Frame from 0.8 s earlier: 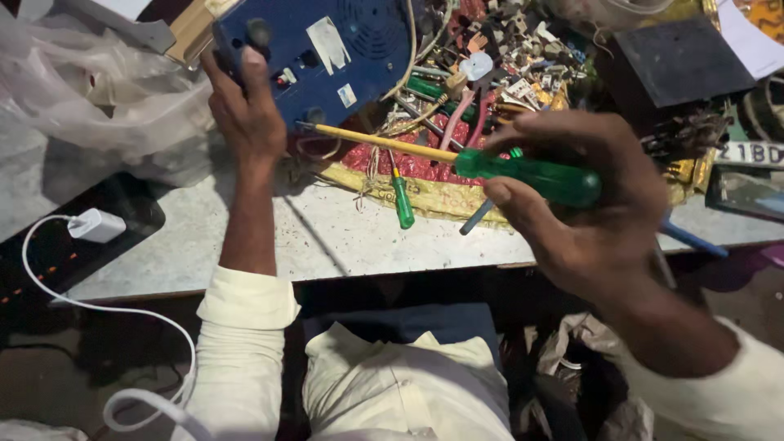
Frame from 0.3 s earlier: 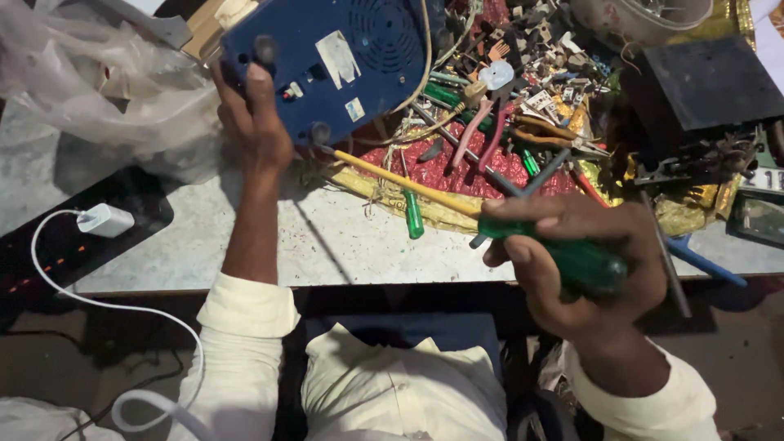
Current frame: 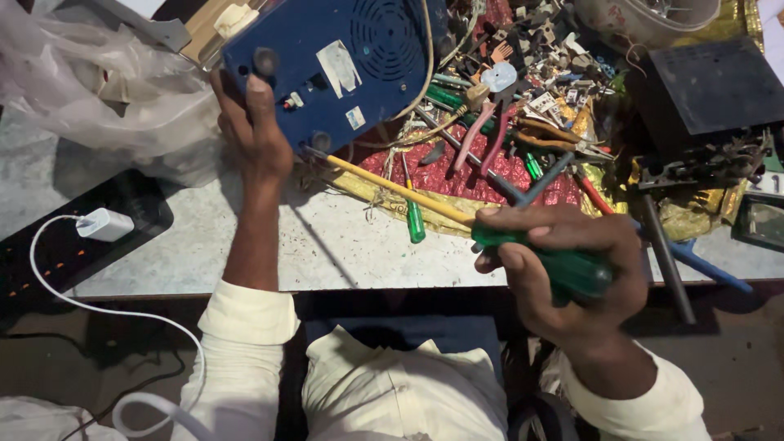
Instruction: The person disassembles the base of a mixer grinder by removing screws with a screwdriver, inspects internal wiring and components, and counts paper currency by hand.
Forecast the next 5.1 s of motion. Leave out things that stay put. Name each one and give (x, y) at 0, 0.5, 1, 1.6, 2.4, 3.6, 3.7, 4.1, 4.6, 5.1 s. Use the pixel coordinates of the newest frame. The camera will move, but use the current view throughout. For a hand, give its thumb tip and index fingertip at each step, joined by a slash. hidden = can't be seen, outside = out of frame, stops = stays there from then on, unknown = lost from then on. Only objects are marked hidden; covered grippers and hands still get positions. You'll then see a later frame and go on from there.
long yellow screwdriver with green handle: (468, 223) (447, 229) (436, 245) (431, 246) (430, 244) (436, 269) (434, 279) stops
left hand: (256, 84)/(236, 53) (258, 86)/(239, 51) (258, 94)/(243, 59) (255, 89)/(237, 59) (258, 93)/(228, 61) (302, 131)/(266, 108) (312, 138)/(271, 120) (315, 148)/(269, 125) stops
right hand: (510, 239)/(548, 221) (472, 269)/(512, 236) (457, 301)/(501, 266) (448, 300)/(501, 270) (454, 299)/(518, 265) (489, 331)/(496, 292) (485, 339)/(479, 296) (478, 312)/(461, 290) (468, 326)/(457, 285) (472, 307)/(465, 301)

